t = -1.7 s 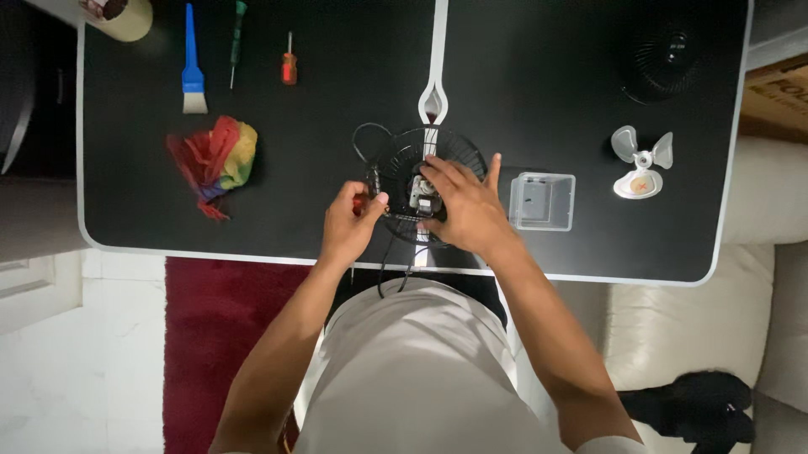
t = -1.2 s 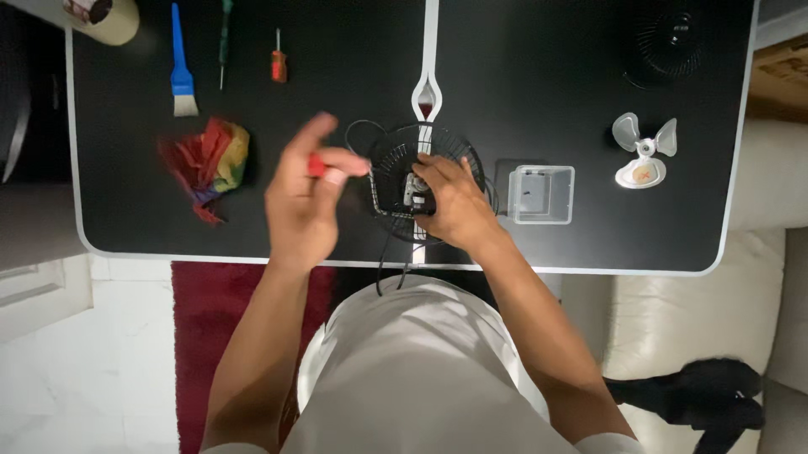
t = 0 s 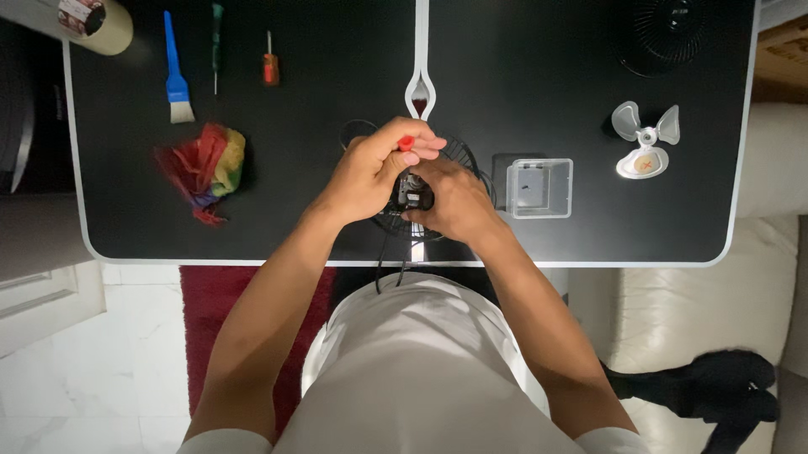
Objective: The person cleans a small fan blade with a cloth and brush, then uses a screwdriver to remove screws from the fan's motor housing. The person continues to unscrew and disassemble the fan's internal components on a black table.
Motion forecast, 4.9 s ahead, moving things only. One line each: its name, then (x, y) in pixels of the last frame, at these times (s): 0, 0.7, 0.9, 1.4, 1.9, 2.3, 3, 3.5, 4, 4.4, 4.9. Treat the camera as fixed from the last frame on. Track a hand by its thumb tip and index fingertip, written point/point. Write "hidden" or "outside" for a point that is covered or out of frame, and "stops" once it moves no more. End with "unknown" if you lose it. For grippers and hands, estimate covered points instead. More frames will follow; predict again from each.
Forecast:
black screwdriver with red cap: (405, 149) (401, 145) (406, 155) (420, 161) (410, 153) (410, 147) (414, 145) (418, 143) (411, 141) (411, 139) (404, 140)
left hand: (413, 149)/(429, 136) (411, 145)/(426, 132) (417, 157)/(435, 145) (413, 166)/(425, 154) (416, 159)/(411, 140) (421, 161)/(414, 115) (419, 159)/(414, 126) (425, 161)/(417, 150) (424, 159)/(410, 145) (411, 151)/(420, 125) (417, 158)/(412, 136)
right hand: (407, 221)/(407, 169) (408, 222)/(411, 173) (407, 221)/(408, 171) (406, 217)/(412, 179) (404, 216)/(402, 177) (400, 200)/(402, 182) (404, 184)/(404, 182) (404, 184)/(403, 183) (400, 183)/(402, 160) (406, 178)/(407, 157) (406, 178)/(409, 151)

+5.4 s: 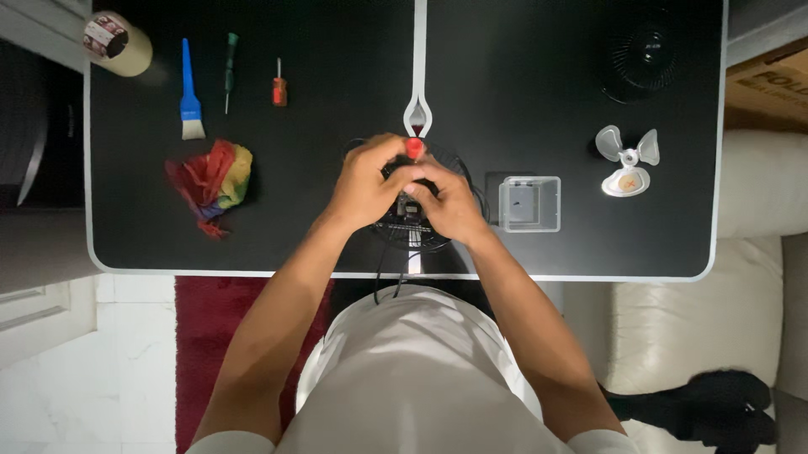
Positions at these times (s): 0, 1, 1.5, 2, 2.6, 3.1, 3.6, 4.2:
left hand: (420, 167)/(418, 145) (421, 175)/(416, 157) (415, 170)/(420, 153) (416, 178)/(415, 161) (413, 179)/(412, 163) (414, 175)/(418, 156) (413, 181)/(411, 164) (414, 176)/(410, 160)

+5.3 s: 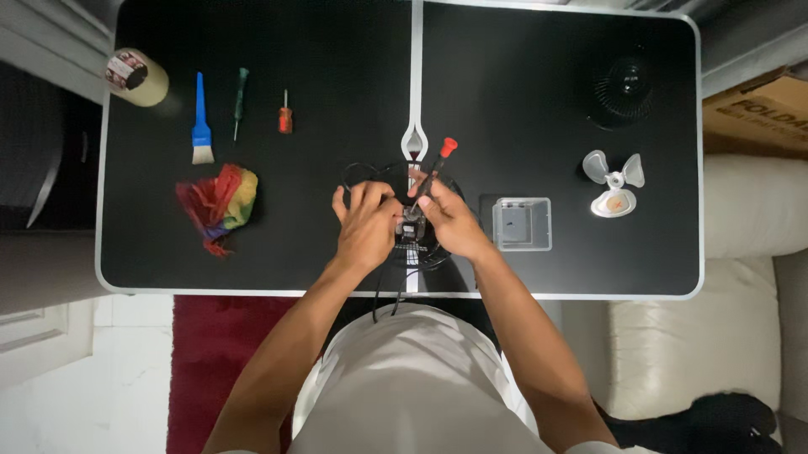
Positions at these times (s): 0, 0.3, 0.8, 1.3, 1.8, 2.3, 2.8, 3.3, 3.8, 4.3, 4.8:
black screwdriver with red cap: (433, 175) (434, 172) (409, 176) (402, 173) (358, 183) (358, 233) (343, 237) (339, 238) (341, 233) (345, 238) (376, 189)
small metal screw: hidden hidden hidden hidden (415, 195) (444, 182) hidden hidden hidden hidden hidden
left hand: (398, 219)/(398, 215) (397, 209)/(397, 205) (406, 198)/(403, 189) (410, 199)/(406, 194) (373, 181)/(376, 185) (381, 231)/(362, 216) (371, 241)/(360, 235) (365, 239)/(357, 234) (366, 238)/(358, 236) (371, 238)/(359, 240) (386, 195)/(387, 184)
right hand: (421, 197)/(411, 193) (422, 198)/(414, 196) (412, 212)/(409, 204) (416, 207)/(418, 205) (420, 201)/(419, 201) (446, 190)/(446, 168) (549, 217)/(547, 216) (519, 234)/(522, 228) (475, 227)/(488, 209) (413, 250)/(408, 203) (411, 245)/(408, 202)

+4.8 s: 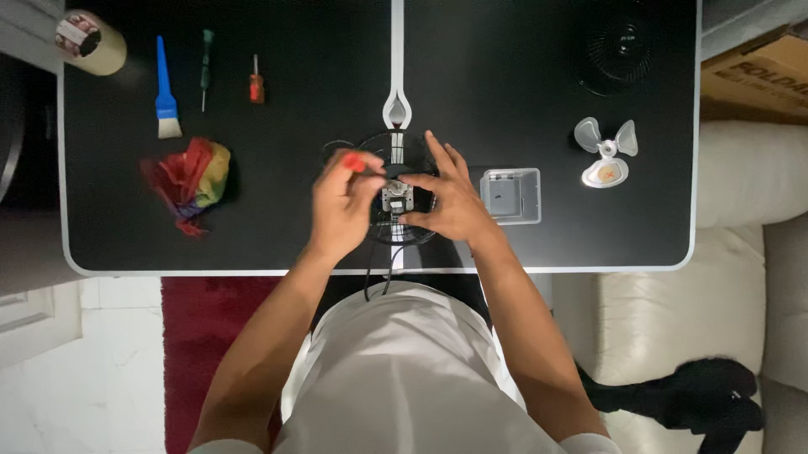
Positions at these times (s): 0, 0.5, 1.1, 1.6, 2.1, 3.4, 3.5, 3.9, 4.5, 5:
black screwdriver with red cap: (366, 170) (402, 169) (406, 168) (414, 171) hidden (423, 180) (425, 179) (432, 171) (428, 173) (405, 168)
left hand: (377, 176)/(378, 164) (405, 178)/(410, 163) (402, 180)/(415, 156) (411, 183)/(419, 140) (411, 197)/(441, 169) (434, 182)/(424, 165) (431, 182)/(425, 165) (434, 181)/(441, 151) (431, 180)/(430, 166) (417, 177)/(413, 163)
right hand: (406, 227)/(401, 182) (405, 227)/(402, 182) (407, 228)/(404, 185) (407, 231)/(405, 185) (409, 230)/(407, 185) (405, 227)/(408, 196) (407, 220)/(411, 195) (414, 196)/(411, 182) (420, 199)/(415, 166) (439, 175)/(420, 147)

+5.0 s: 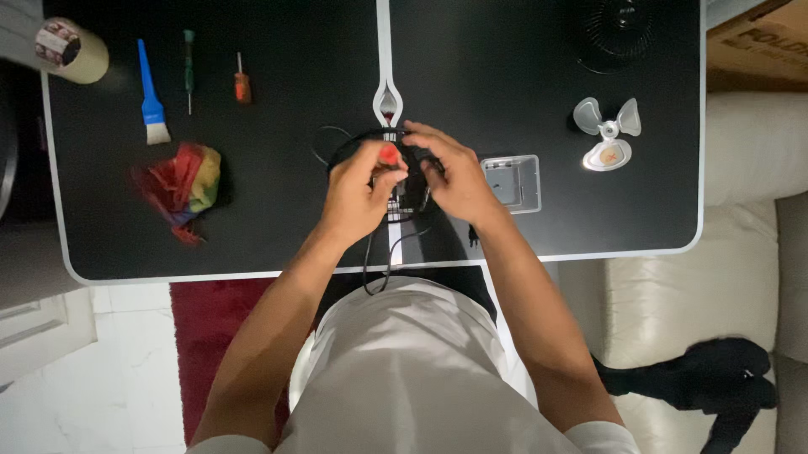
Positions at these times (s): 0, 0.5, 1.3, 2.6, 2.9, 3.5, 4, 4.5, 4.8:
black screwdriver with red cap: (390, 161) (339, 157) (358, 154) (399, 164) (413, 174) (412, 171) (417, 182) stops
left hand: (403, 169)/(398, 155) (348, 154)/(334, 145) (367, 150)/(359, 140) (392, 174)/(409, 153) (417, 178)/(418, 160) (421, 180)/(424, 144) (434, 185)/(415, 176) (426, 183)/(419, 169) (413, 184)/(436, 149)
right hand: (428, 167)/(406, 139) (436, 156)/(408, 129) (399, 215)/(398, 167) (399, 215)/(394, 161) (411, 193)/(400, 173) (405, 187)/(393, 171) (402, 193)/(400, 174) (402, 195)/(394, 172) (401, 189)/(399, 180)

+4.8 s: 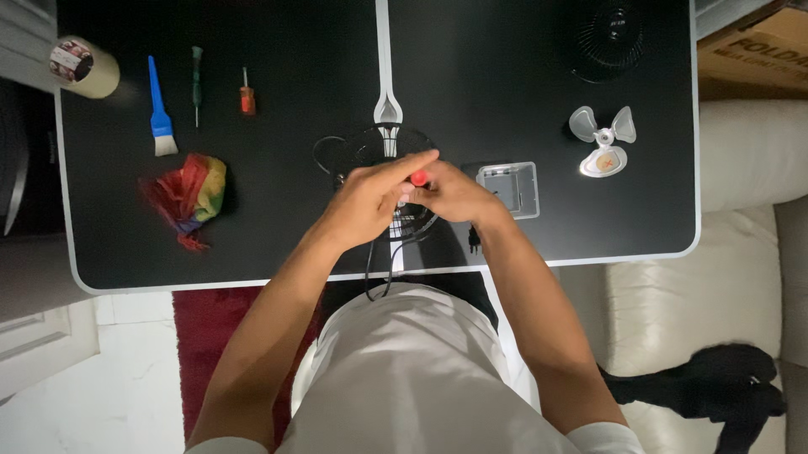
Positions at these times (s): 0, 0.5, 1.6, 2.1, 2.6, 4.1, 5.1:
black screwdriver with red cap: (418, 180) (410, 179) (405, 182) (402, 191) (398, 181) (403, 189) (387, 164)
left hand: (411, 187)/(432, 152) (424, 182)/(415, 168) (417, 191)/(410, 179) (414, 192)/(417, 179) (407, 180)/(417, 159) (417, 199)/(409, 179) (415, 179)/(409, 149)
right hand: (400, 193)/(398, 184) (399, 199)/(391, 183) (404, 195)/(398, 178) (407, 194)/(393, 175) (401, 186)/(390, 173) (401, 208)/(395, 170) (396, 184)/(380, 152)

